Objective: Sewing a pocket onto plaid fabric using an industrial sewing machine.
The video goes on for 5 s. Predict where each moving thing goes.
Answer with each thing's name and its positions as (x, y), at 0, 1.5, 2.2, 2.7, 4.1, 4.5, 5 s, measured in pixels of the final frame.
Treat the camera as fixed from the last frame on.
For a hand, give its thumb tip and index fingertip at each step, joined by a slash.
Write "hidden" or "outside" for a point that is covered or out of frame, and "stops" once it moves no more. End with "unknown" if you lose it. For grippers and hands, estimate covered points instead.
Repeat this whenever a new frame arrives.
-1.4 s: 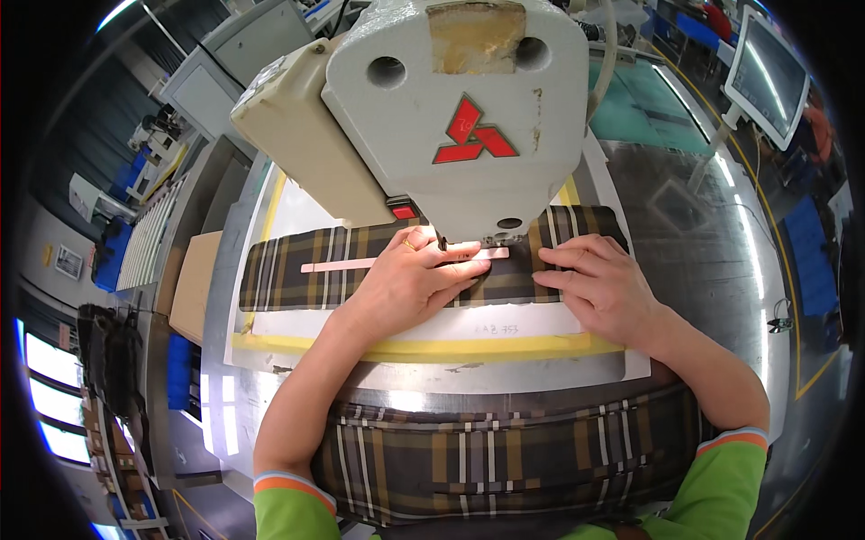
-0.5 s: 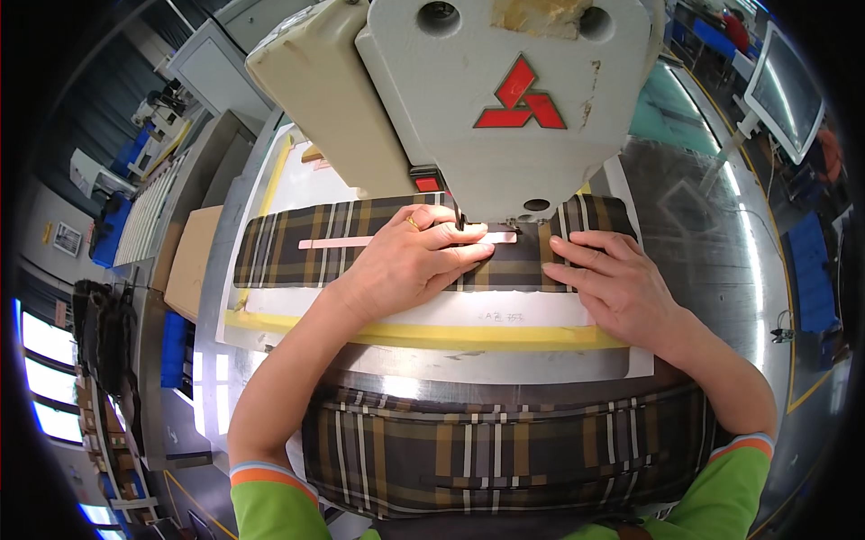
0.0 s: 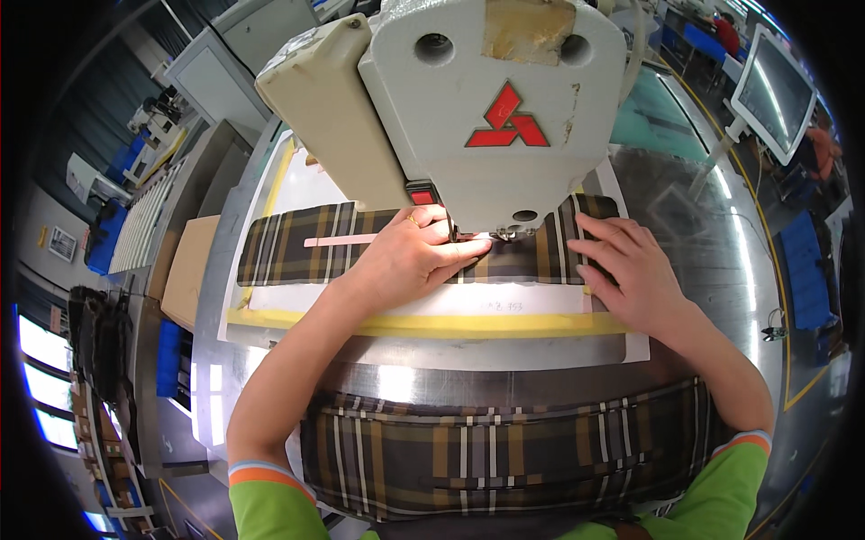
plaid fabric panel: (372, 227) (584, 263) (707, 477) (718, 474) hidden hidden hidden
plaid fabric panel: (507, 452) (507, 452) (507, 452) (614, 407) (566, 264) (589, 253) (581, 250)
left hand: (461, 265)/(484, 247) (422, 288)/(436, 278) (637, 531)/(663, 526) (598, 494)/(655, 467) (435, 222)/(422, 215) (472, 262)/(481, 237) (479, 260)/(479, 232)
right hand: (590, 276)/(575, 250) (732, 245)/(740, 255) (784, 469)/(793, 459) (801, 411)/(808, 403) (718, 236)/(718, 212) (736, 235)/(736, 214) (734, 234)/(734, 216)

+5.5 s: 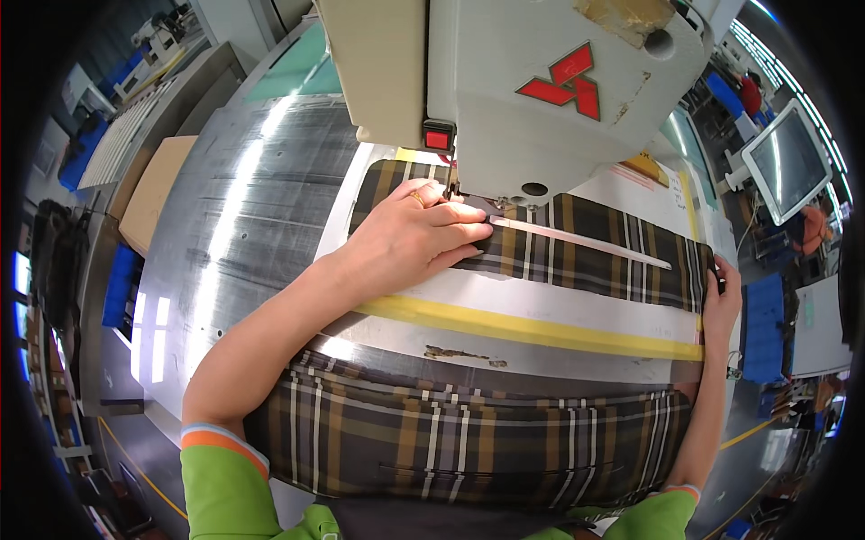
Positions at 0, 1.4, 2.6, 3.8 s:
plaid fabric panel: (568, 251) (565, 252) (545, 252) (526, 261)
left hand: (470, 253)/(485, 230) (443, 248)/(476, 229) (484, 290)/(490, 232) (469, 269)/(477, 242)
right hand: (715, 273)/(719, 257) (715, 278)/(719, 265) (583, 259)/(578, 241) (552, 257)/(528, 240)

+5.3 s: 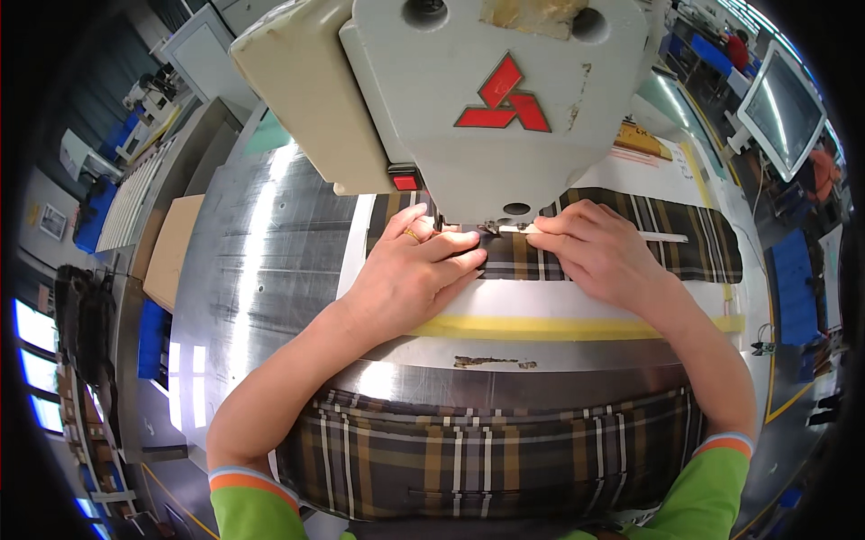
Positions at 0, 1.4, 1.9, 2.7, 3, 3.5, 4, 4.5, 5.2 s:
plaid fabric panel: (534, 261) (472, 252) (374, 252) stops
left hand: (467, 279)/(479, 259) (435, 270)/(447, 251) (480, 273)/(476, 261) (481, 276)/(500, 250) (474, 275)/(504, 251) (480, 278)/(505, 252) (480, 283)/(503, 250) stops
right hand: (566, 255)/(538, 235) (616, 275)/(605, 252) (534, 233)/(546, 192) (518, 232)/(513, 195) (523, 228)/(521, 207) (518, 246)/(512, 198) (520, 244)/(529, 209) (518, 244)/(532, 218) (514, 237)/(531, 217)

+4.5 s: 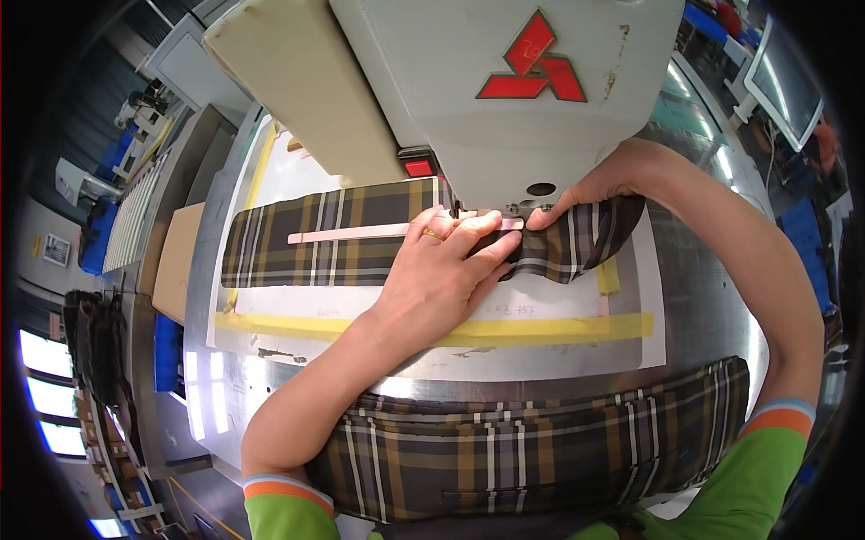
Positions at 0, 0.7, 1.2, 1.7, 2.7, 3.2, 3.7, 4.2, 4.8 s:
plaid fabric panel: (384, 248) (385, 245) (366, 246) (363, 248) (357, 220) (366, 215) (359, 237) (451, 237) (559, 241)
left hand: (499, 274)/(514, 238) (498, 271)/(514, 237) (482, 263)/(500, 239) (478, 259)/(500, 239) (471, 256)/(499, 238) (470, 255)/(484, 239) (465, 252)/(487, 232) (319, 286)/(320, 243) (358, 264)/(385, 237)
right hand: (534, 229)/(546, 201) (529, 222)/(544, 199) (542, 222)/(550, 187) (566, 282)/(542, 264) (574, 286)/(550, 267) (575, 286)/(548, 266) (629, 265)/(623, 238) (682, 252)/(685, 222) (728, 239)/(736, 207)

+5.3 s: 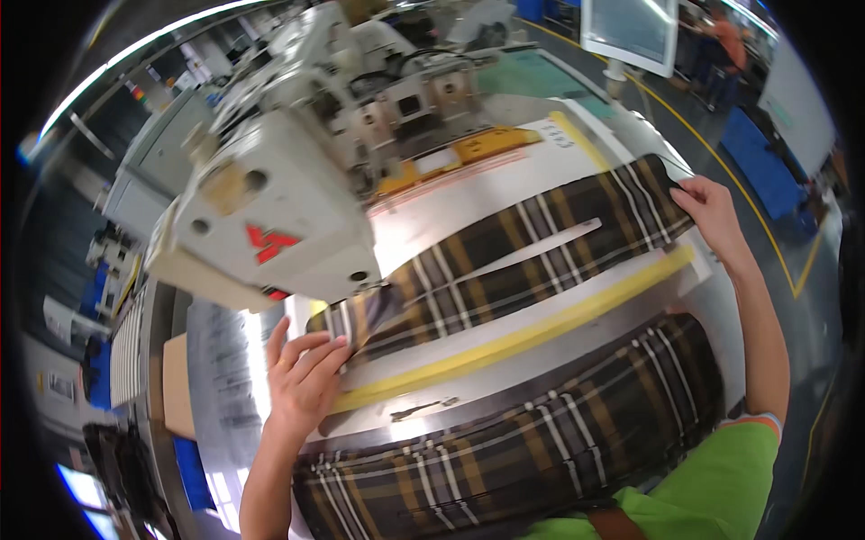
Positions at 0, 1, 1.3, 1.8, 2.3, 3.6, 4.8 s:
plaid fabric panel: (507, 270) (723, 418) (723, 418) (723, 418) (723, 418) hidden hidden
plaid fabric panel: (520, 452) (520, 452) (539, 399) (537, 425) (532, 438) (482, 270) (486, 263)
left hand: (335, 366)/(346, 351) (627, 496)/(657, 481) (555, 461)/(582, 419) (494, 457)/(487, 404) (495, 463)/(496, 411) (382, 327)/(379, 299) (394, 321)/(391, 294)
right hand: (678, 194)/(680, 191) (799, 367)/(805, 363) (751, 341)/(754, 308) (668, 361)/(669, 327) (637, 384)/(634, 355) (593, 172)/(598, 169) (594, 170)/(597, 163)

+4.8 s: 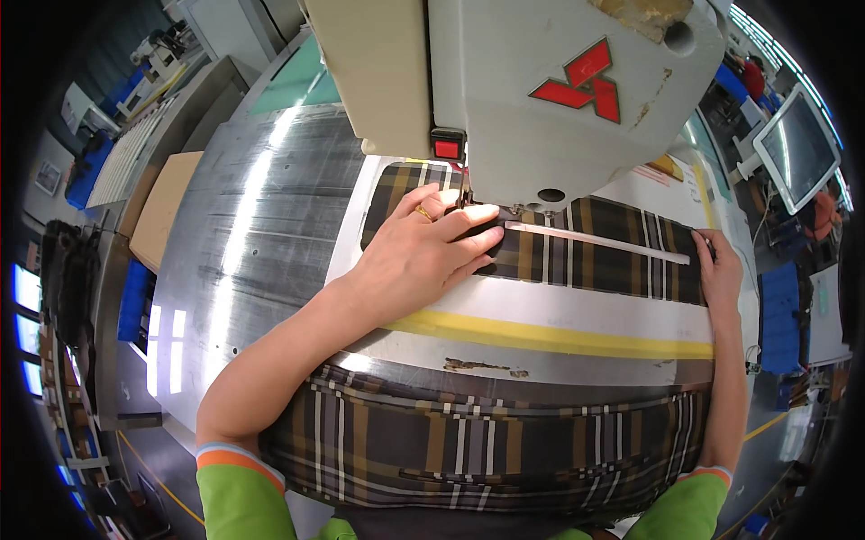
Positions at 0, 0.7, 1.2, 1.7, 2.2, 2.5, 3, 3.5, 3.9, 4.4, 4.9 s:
plaid fabric panel: (568, 248) (564, 250) (568, 252) (534, 255) (541, 269) (540, 267) (537, 265) (538, 265) (542, 255) (562, 249) (516, 240)
left hand: (482, 256)/(499, 228) (479, 251)/(489, 235) (485, 265)/(500, 243) (484, 266)/(502, 239) (472, 263)/(492, 242) (475, 263)/(493, 244) (470, 267)/(492, 244) (470, 269)/(491, 248) (473, 260)/(492, 244) (444, 270)/(457, 244) (431, 267)/(448, 238)
right hand: (698, 237)/(702, 234) (700, 240)/(701, 236) (702, 242)/(704, 238) (576, 258)/(562, 239) (565, 258)/(536, 240) (562, 255)/(538, 240) (563, 253)/(540, 240) (565, 253)/(541, 237) (563, 245)/(539, 231) (656, 271)/(651, 242) (675, 279)/(675, 253)

